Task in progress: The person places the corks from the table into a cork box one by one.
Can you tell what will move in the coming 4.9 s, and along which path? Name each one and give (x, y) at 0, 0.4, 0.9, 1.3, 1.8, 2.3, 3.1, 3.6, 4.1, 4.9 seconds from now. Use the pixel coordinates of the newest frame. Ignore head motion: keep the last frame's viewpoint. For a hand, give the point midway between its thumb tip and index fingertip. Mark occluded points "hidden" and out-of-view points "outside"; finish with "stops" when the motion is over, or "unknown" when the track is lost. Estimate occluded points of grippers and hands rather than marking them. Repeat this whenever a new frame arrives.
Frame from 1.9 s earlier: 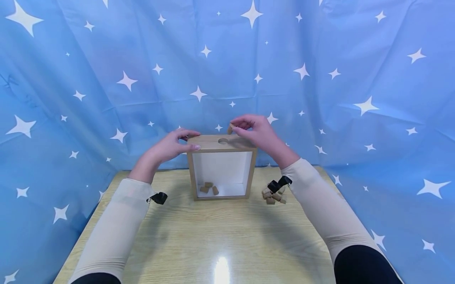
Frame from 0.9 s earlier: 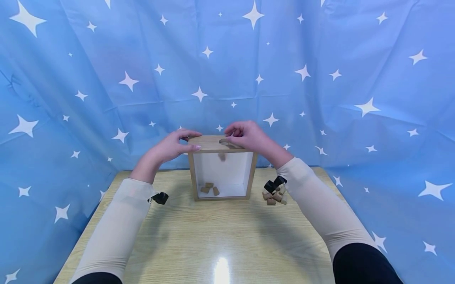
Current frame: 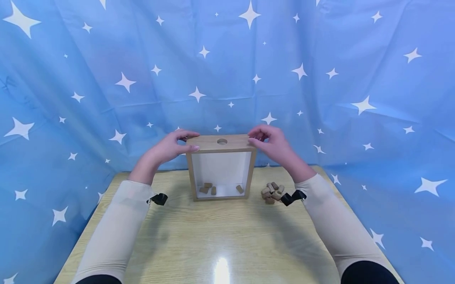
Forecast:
pale cork: (282, 200) (282, 200) (282, 200) (282, 200) (282, 198) (282, 199) (283, 190) (282, 181) (279, 172) (275, 157)
right hand: (254, 139) (273, 155) (283, 179) (286, 189) (287, 195) (287, 197) (289, 190) (287, 181) (282, 172) (280, 158)

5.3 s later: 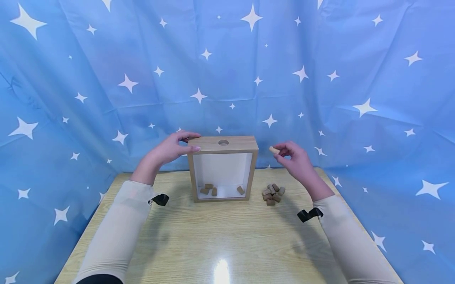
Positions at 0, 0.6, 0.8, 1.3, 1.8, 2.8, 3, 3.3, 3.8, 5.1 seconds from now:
pale cork: (274, 150) (267, 139) (262, 136) (247, 132) (234, 132) (221, 141) (220, 142) (210, 186) stops
right hand: (279, 152) (274, 142) (270, 139) (256, 133) (242, 131) (229, 138) (228, 139) (229, 140) (245, 138) (287, 172)

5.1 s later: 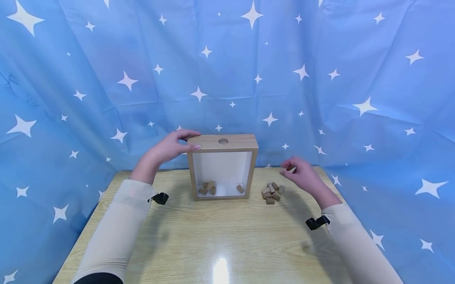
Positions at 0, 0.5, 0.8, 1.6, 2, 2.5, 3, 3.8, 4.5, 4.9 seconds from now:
pale cork: (281, 190) (281, 190) (281, 190) (281, 189) (281, 189) (284, 186) (284, 174) (281, 161) (277, 152) (271, 143)
right hand: (286, 171) (288, 182) (287, 186) (286, 188) (286, 189) (287, 186) (286, 174) (284, 160) (279, 152) (274, 141)

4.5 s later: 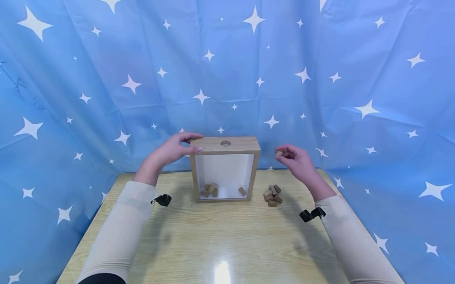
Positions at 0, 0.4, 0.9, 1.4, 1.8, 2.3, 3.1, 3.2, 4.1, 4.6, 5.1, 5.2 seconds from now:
pale cork: (279, 154) (273, 145) (257, 134) (245, 133) (235, 134) (226, 139) (222, 193) stops
right hand: (281, 154) (276, 143) (260, 132) (248, 133) (238, 134) (228, 139) (246, 139) (251, 140) (280, 182) (279, 201) (276, 204) (276, 205)

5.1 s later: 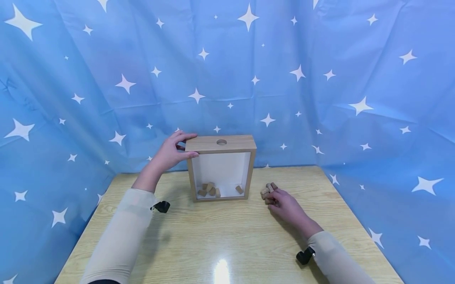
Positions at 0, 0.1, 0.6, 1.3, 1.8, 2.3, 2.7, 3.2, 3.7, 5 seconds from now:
tan cork: (269, 201) (269, 202) (269, 198) (268, 171) (265, 147) (254, 138) (242, 134) (231, 135) (221, 141) (233, 188)
right hand: (273, 202) (273, 203) (273, 200) (273, 172) (271, 150) (260, 139) (248, 133) (238, 133) (228, 138) (267, 141)

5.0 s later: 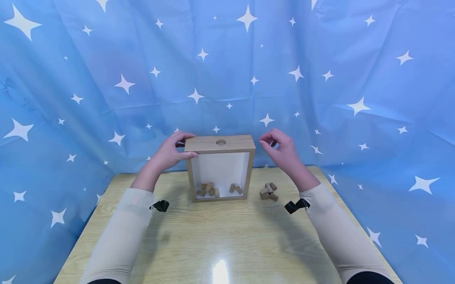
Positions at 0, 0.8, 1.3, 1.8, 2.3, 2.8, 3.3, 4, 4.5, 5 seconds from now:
tan cork: (274, 197) (274, 197) (273, 197) (273, 197) (276, 193) (276, 164) (257, 134) (232, 133) (225, 136) (221, 140)
right hand: (266, 141) (284, 185) (278, 197) (280, 199) (283, 196) (282, 164) (265, 135) (239, 130) (230, 133) (227, 137)

